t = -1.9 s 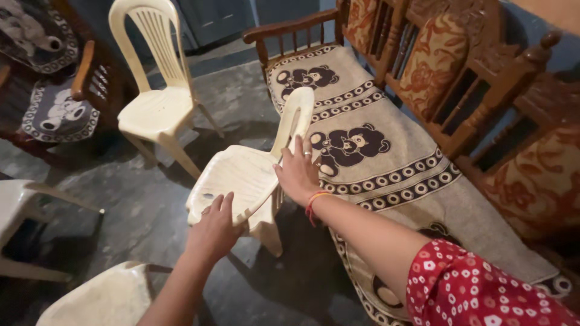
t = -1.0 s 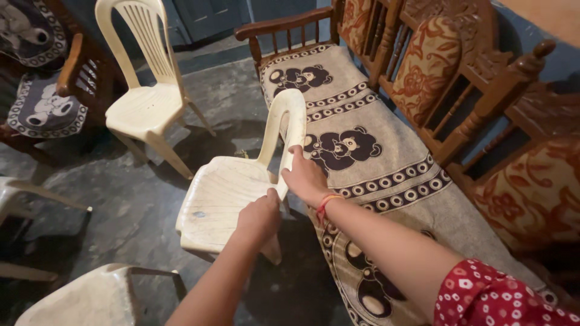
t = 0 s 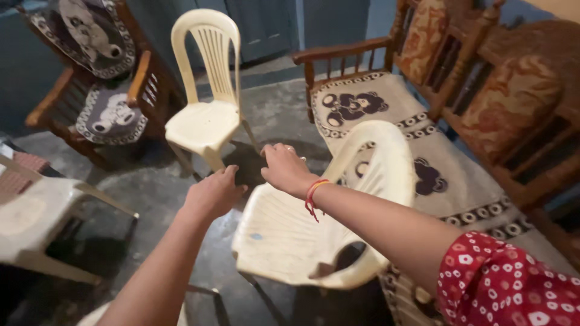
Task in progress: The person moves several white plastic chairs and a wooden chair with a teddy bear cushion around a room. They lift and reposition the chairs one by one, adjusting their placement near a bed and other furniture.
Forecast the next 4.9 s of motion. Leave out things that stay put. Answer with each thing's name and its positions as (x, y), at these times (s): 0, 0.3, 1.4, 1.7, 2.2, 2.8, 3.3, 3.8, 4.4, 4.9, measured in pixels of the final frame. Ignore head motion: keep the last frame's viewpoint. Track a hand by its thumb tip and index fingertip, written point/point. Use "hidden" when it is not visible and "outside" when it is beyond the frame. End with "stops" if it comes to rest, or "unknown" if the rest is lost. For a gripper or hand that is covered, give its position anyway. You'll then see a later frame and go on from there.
cream plastic chair: (207, 113) (207, 113) (207, 113) (207, 113) (207, 113) (207, 113) (207, 113) (207, 113) (195, 102) (204, 104)
left hand: (245, 191)/(234, 171) (201, 157)/(195, 138) (222, 49)/(226, 36) (230, 31)/(233, 21) (230, 26)/(235, 14) (228, 15)/(225, 2) (231, 10)/(220, 4) (234, 12)/(212, 0) (217, 31)/(197, 20) (213, 30)/(206, 28)
right hand: (265, 172)/(266, 156) (221, 136)/(222, 125) (240, 42)/(245, 35) (247, 28)/(252, 23) (249, 23)/(254, 18) (244, 9)/(247, 3) (241, 13)/(244, 4) (241, 29)/(240, 24) (222, 13)/(219, 13) (200, 21)/(194, 18)

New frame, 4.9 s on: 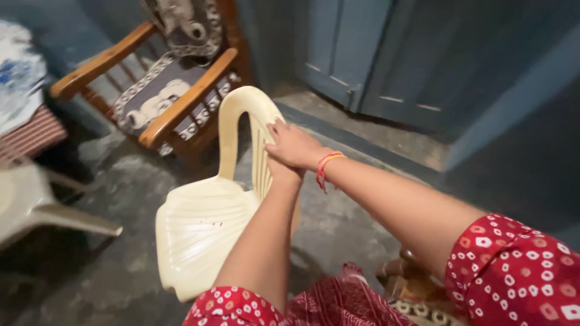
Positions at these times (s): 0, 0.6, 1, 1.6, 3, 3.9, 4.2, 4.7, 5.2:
cream plastic chair: (231, 201) (225, 212) (224, 226) (228, 225) (252, 220) (252, 220) (252, 220) hidden hidden
left hand: (296, 146)/(289, 135) (279, 164)/(272, 169) (283, 160)/(271, 167) (282, 163)/(274, 165) outside outside outside outside outside
right hand: (268, 146)/(271, 125) (266, 151)/(268, 152) (264, 151)/(268, 150) (264, 146)/(274, 133) outside outside outside outside outside

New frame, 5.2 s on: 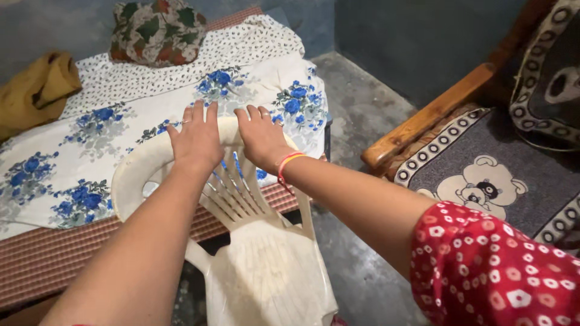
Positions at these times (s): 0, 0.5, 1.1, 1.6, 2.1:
off-white plastic chair: (254, 226) (256, 225) (256, 222) (267, 222) (275, 219)
left hand: (214, 148)/(212, 103) (217, 149)/(215, 112) (218, 146)/(225, 113) (243, 141)/(247, 102) (236, 146)/(238, 105)
right hand: (253, 141)/(239, 111) (251, 135)/(234, 110) (256, 127)/(236, 112) (277, 124)/(254, 106) (276, 124)/(251, 106)

